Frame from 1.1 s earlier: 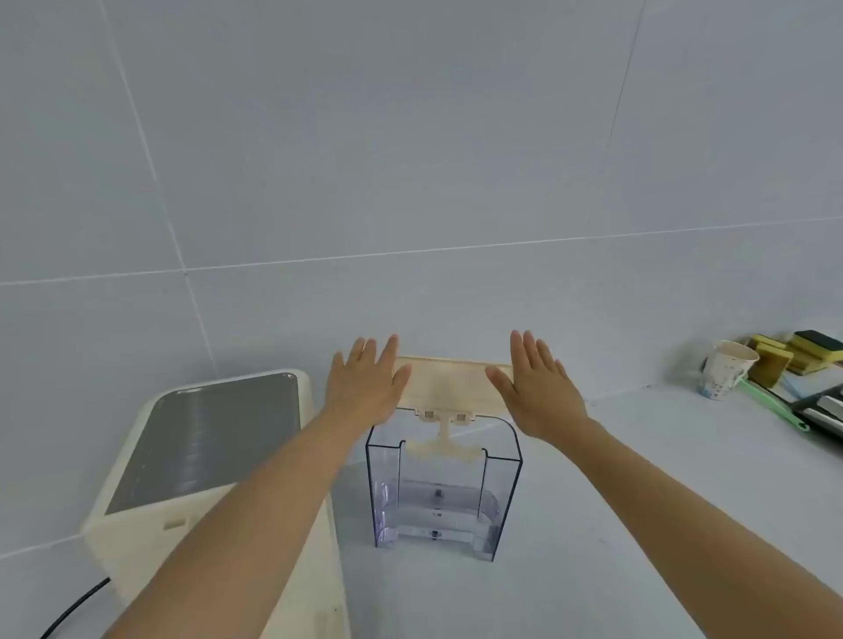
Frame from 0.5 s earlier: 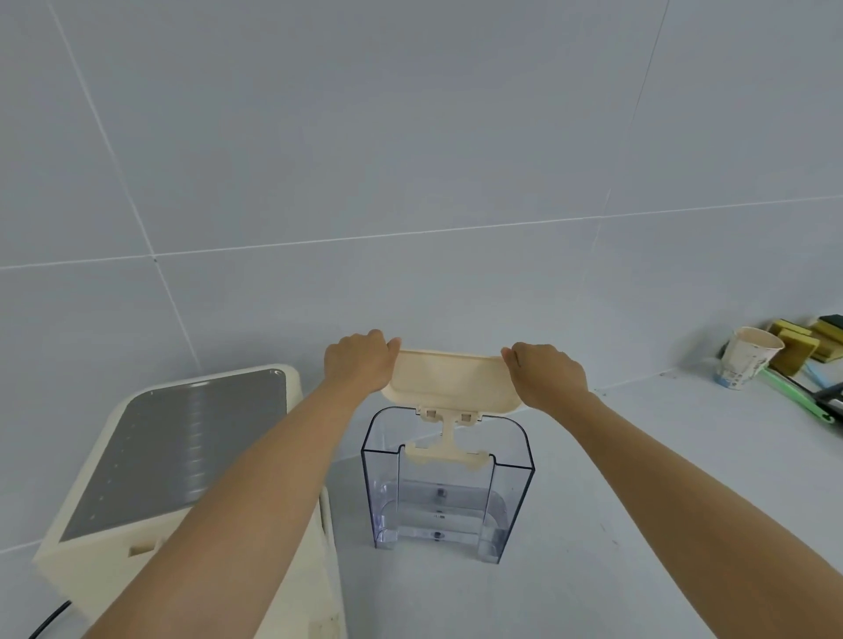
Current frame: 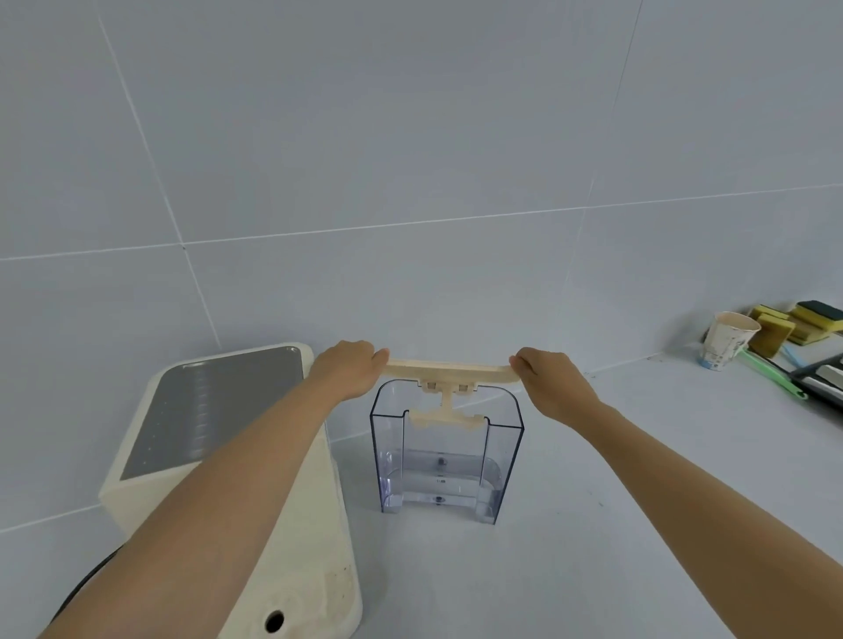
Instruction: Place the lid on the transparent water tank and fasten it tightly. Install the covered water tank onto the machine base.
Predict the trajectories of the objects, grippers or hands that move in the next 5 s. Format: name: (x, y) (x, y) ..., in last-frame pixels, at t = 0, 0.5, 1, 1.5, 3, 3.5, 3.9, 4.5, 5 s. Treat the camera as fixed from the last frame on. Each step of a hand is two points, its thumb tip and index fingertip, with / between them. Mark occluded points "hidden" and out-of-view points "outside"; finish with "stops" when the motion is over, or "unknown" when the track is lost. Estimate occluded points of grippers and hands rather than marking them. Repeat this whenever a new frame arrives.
cream tank lid: (449, 372) (446, 401) (450, 404) (443, 402) (480, 413) (478, 427) (469, 426) (480, 433) (484, 431)
transparent water tank: (444, 455) (444, 455) (444, 455) (448, 464) (471, 534) (461, 556) (465, 494) (473, 498) (474, 496)
left hand: (378, 345)/(361, 372) (365, 397)/(358, 406) (398, 375)/(368, 344) (418, 402)/(367, 408) (527, 457)/(491, 418) (500, 528)/(483, 470) (450, 453)/(444, 403) (442, 467)/(427, 394) (449, 502)/(417, 427)
right hand: (517, 354)/(532, 381) (504, 417)/(512, 407) (499, 394)/(509, 367) (474, 395)/(482, 389) (463, 380)/(464, 356) (451, 394)/(451, 394) (489, 399)/(497, 399) (521, 428)/(528, 400) (513, 504)/(546, 424)

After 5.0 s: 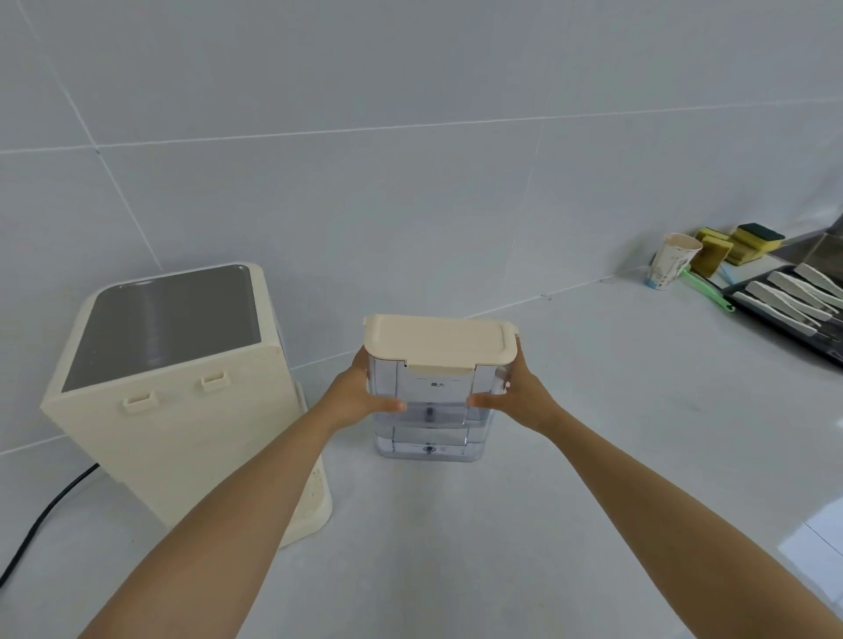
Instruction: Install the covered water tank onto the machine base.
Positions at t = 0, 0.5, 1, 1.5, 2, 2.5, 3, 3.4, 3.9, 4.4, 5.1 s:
cream tank lid: (440, 340) (439, 341) (420, 322) (377, 280) (246, 258) (114, 282) (146, 305) (168, 342) (180, 374) (189, 390) (189, 393)
transparent water tank: (435, 406) (434, 406) (417, 401) (384, 390) (263, 398) (140, 425) (166, 430) (188, 456) (197, 476) (204, 485) (207, 490)
left hand: (408, 404)/(376, 341) (405, 409)/(377, 356) (385, 408)/(360, 358) (333, 408)/(307, 370) (189, 421)/(168, 353) (54, 456)/(27, 381) (85, 477)/(70, 407) (109, 499)/(95, 433) (126, 524)/(113, 449) (139, 525)/(114, 452) (139, 530)/(118, 461)
right hand: (466, 401)/(499, 331) (460, 425)/(483, 386) (449, 417)/(469, 371) (433, 409)/(444, 360) (323, 414)/(344, 342) (208, 441)/(230, 382) (220, 450)/(245, 375) (235, 472)/(262, 399) (239, 489)/(268, 415) (243, 495)/(274, 418) (247, 500)/(278, 420)

